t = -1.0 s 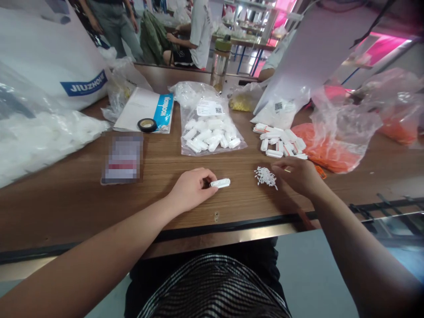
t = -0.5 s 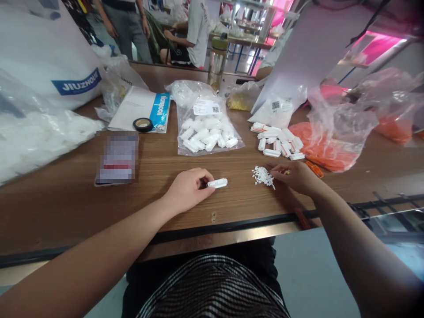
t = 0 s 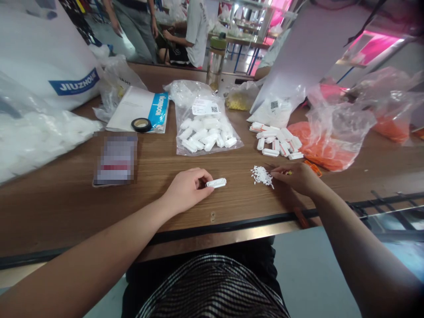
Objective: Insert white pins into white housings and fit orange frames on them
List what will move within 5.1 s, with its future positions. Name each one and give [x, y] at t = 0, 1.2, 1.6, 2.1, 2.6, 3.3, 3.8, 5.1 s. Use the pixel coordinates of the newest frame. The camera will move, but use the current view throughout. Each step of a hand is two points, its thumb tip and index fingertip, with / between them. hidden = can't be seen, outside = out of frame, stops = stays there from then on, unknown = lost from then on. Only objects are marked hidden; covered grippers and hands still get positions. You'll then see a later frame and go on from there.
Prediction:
right hand: [273, 173]/[272, 174] [226, 179]/[225, 182] [226, 181]/[223, 183] [242, 175]/[237, 175] [272, 179]/[271, 181] [274, 179]/[274, 181] [235, 177]/[236, 179] [264, 170]/[263, 173]

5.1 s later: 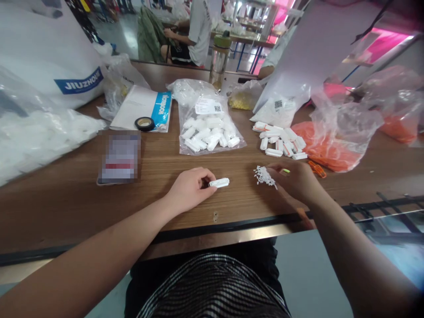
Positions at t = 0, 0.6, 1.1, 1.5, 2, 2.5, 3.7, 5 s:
right hand: [268, 170]/[266, 173] [281, 175]/[275, 173] [278, 175]/[275, 175] [275, 176]/[274, 178] [236, 178]/[236, 181] [228, 180]/[229, 183] [278, 186]/[278, 188] [273, 184]/[274, 185]

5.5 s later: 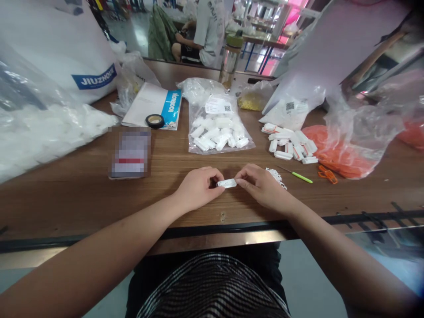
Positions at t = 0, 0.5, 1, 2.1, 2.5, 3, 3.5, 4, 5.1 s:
right hand: [238, 180]/[237, 183] [237, 180]/[237, 184] [239, 185]/[236, 185] [288, 189]/[286, 191] [291, 188]/[286, 186] [291, 190]/[287, 190] [280, 187]/[281, 190] [237, 181]/[238, 185] [250, 182]/[243, 179]

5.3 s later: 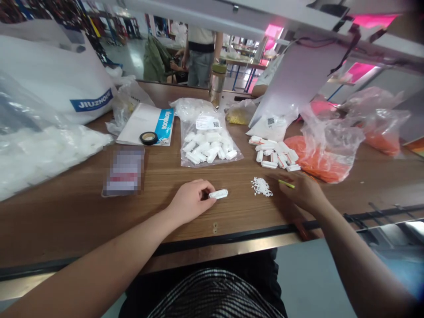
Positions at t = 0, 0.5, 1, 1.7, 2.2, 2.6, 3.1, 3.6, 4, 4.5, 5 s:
green-handled pick tool: [284, 183] [287, 178] [296, 157] [246, 178] [241, 181] [241, 183] stops
right hand: [281, 183]/[275, 175] [289, 181]/[289, 181] [286, 162]/[294, 170] [230, 166]/[229, 184] [225, 172]/[229, 193] [224, 175]/[228, 194] stops

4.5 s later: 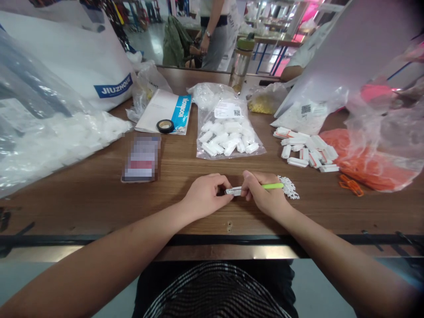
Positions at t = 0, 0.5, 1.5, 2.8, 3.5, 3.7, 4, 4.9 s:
green-handled pick tool: [264, 186] [266, 187] [265, 189] [259, 194] [268, 188] stops
right hand: [243, 173]/[244, 194] [244, 174]/[245, 195] [245, 176]/[245, 196] [240, 182]/[244, 200] [247, 175]/[248, 195] stops

